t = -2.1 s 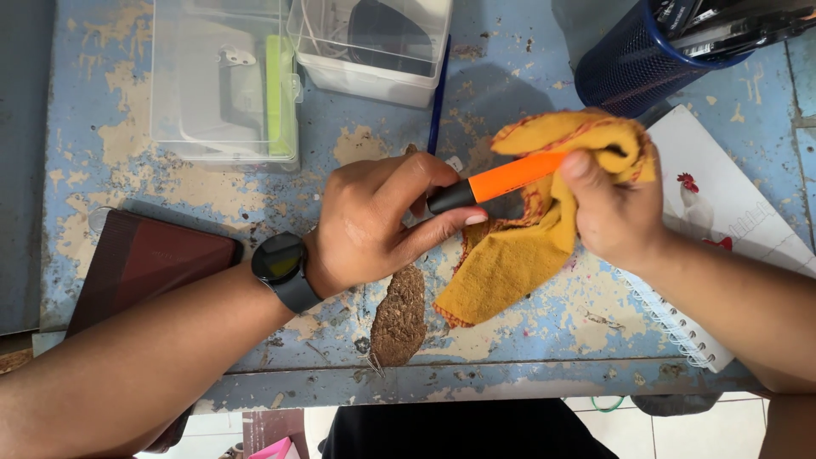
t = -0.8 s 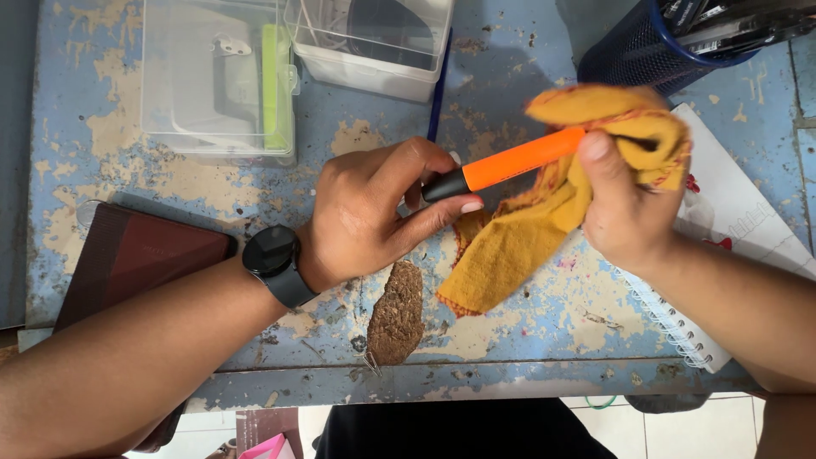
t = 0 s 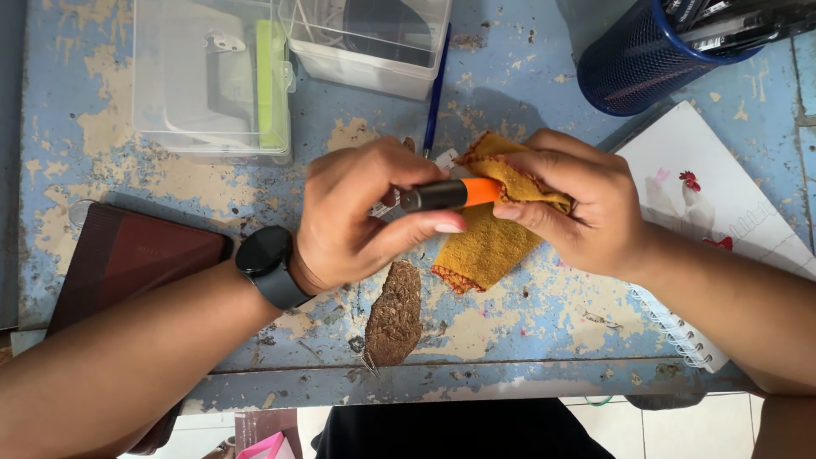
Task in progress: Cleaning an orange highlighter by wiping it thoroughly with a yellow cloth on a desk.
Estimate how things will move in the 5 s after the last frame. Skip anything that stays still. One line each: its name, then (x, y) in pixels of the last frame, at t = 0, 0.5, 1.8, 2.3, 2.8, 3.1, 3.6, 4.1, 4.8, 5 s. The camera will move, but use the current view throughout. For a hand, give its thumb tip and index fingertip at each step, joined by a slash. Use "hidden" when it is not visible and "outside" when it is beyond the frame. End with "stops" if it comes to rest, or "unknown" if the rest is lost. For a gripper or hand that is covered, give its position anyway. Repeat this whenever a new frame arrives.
orange highlighter with black cap: (477, 191) (481, 187) (488, 187) (486, 170) (493, 180) (485, 179) (491, 187) (485, 186) (480, 181) (485, 192)
yellow cloth with red stitching: (500, 219) (502, 224) (501, 226) (491, 237) (492, 232) (515, 218) (516, 225) (511, 227) (510, 219) (482, 247)
left hand: (458, 229)/(432, 186) (470, 221)/(461, 168) (475, 228)/(473, 187) (463, 209)/(452, 183) (472, 221)/(473, 172) (472, 220)/(456, 186) (476, 235)/(465, 203) (473, 231)/(444, 205) (471, 228)/(449, 200) (473, 237)/(449, 205)
right hand: (497, 209)/(491, 158) (501, 208)/(497, 160) (504, 203)/(506, 141) (521, 194)/(492, 148) (519, 198)/(497, 143) (565, 150)/(543, 116) (555, 167)/(534, 136) (551, 171)/(538, 135) (555, 147)/(522, 126) (490, 219)/(463, 180)

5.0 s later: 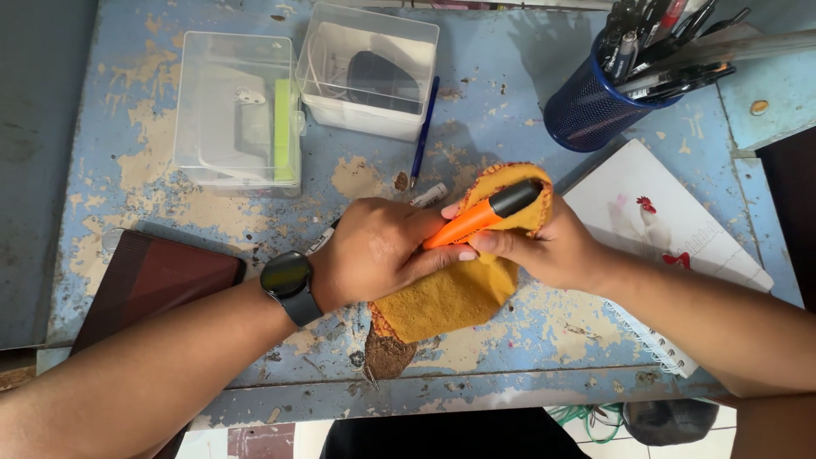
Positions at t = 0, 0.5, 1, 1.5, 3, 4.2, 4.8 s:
yellow cloth with red stitching: (474, 268) (499, 249) (509, 244) (492, 263) (485, 265) (503, 254) (492, 259)
left hand: (466, 258)/(444, 232) (466, 259)/(431, 241) (465, 255)/(439, 236) (466, 261)/(431, 243) (462, 263)/(436, 246) (463, 268)/(436, 251) (463, 267)/(423, 252)
right hand: (480, 243)/(455, 211) (518, 196)/(495, 181) (539, 184)/(524, 166) (495, 234)/(490, 200) (491, 228)/(478, 192) (528, 185)/(507, 178) (498, 208)/(485, 192)

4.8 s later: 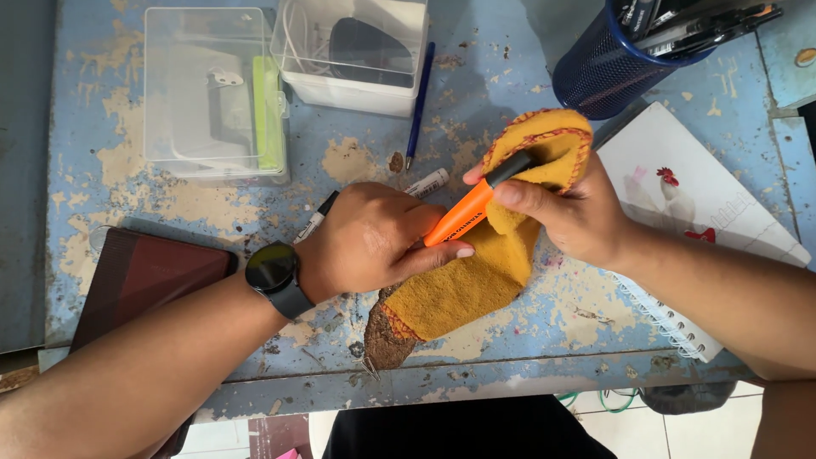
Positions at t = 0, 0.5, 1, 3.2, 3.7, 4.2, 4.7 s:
orange highlighter with black cap: (472, 205) (472, 204) (481, 203) (520, 176) (500, 181) (504, 184) (501, 194)
yellow cloth with red stitching: (495, 245) (495, 242) (492, 255) (524, 230) (505, 237) (517, 229) (512, 237)
left hand: (463, 255)/(420, 239) (462, 249)/(441, 230) (463, 251)/(435, 231) (465, 349)/(453, 333) (484, 231)/(465, 219) (489, 233)/(468, 221) (492, 243)/(473, 237)
right hand: (500, 190)/(486, 171) (505, 191)/(491, 169) (502, 213)/(491, 171) (537, 160)/(518, 138) (514, 189)/(502, 148) (545, 160)/(523, 136) (532, 170)/(511, 143)

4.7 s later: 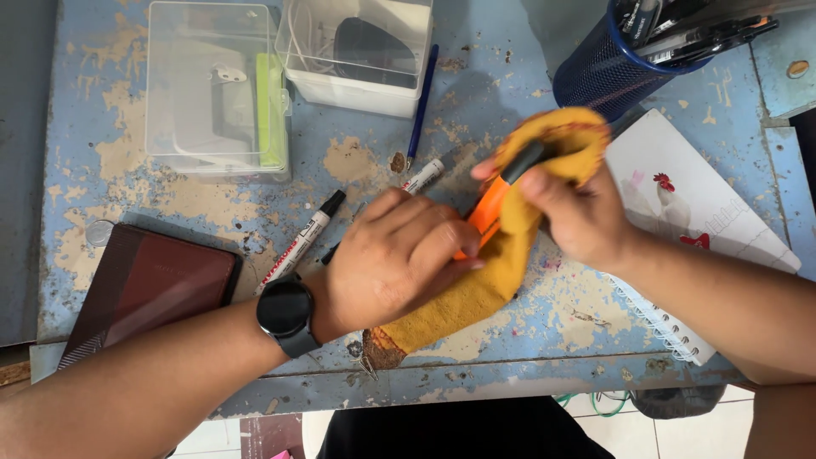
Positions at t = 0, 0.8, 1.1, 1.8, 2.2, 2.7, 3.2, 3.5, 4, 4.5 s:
orange highlighter with black cap: (493, 201) (489, 201) (489, 189) (498, 189) (480, 215) (489, 165) (509, 201) (499, 192) (494, 199) (492, 180)
yellow cloth with red stitching: (504, 245) (506, 241) (485, 259) (493, 257) (478, 270) (496, 241) (534, 209) (515, 227) (497, 238) (518, 224)
left hand: (484, 251)/(465, 244) (483, 250)/(456, 246) (483, 249)/(452, 240) (493, 267)/(459, 236) (457, 218)/(460, 185) (438, 205)/(429, 167) (471, 246)/(453, 216) (456, 229)/(441, 198) (444, 233)/(436, 197) (443, 228)/(429, 189)
right hand: (525, 179)/(505, 151) (522, 179)/(498, 154) (482, 219)/(464, 202) (489, 218)/(473, 188) (473, 242)/(478, 240) (526, 163)/(507, 143) (600, 127)/(551, 91) (524, 178)/(509, 154) (503, 213)/(506, 179) (565, 133)/(544, 131)

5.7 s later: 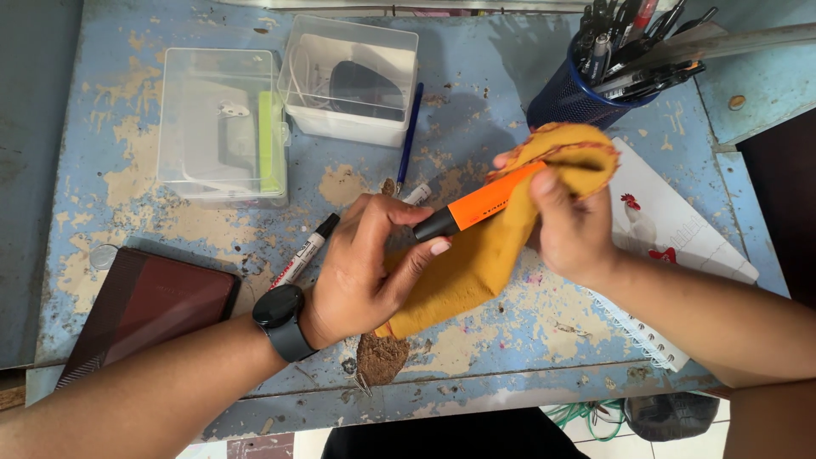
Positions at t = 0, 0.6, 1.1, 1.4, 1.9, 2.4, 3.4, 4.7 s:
yellow cloth with red stitching: (497, 237) (497, 241) (481, 258) (495, 243) (481, 253) (500, 240) (494, 246) (498, 236)
left hand: (439, 248)/(420, 219) (440, 251)/(423, 221) (442, 254)/(424, 225) (447, 255)/(426, 225) stops
right hand: (537, 181)/(525, 151) (540, 183)/(534, 147) (494, 225)/(472, 199) (548, 172)/(527, 146) (511, 219)/(481, 197) (565, 160)/(530, 161) (525, 190)/(505, 167) (532, 180)/(512, 163)

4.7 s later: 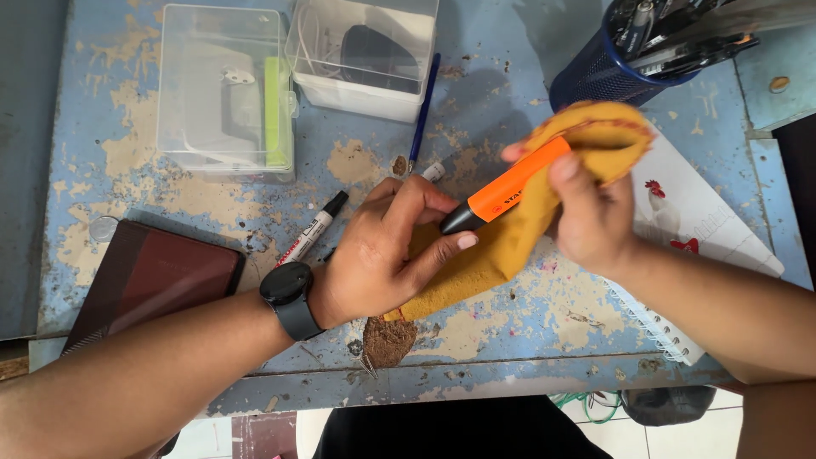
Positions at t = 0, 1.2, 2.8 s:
white marker with black cap: (306, 238) (306, 238) (450, 142)
left hand: (467, 241)/(448, 213) (474, 234)/(449, 210) (462, 181)/(465, 170)
right hand: (558, 163)/(536, 145) (515, 188)/(502, 160) unknown

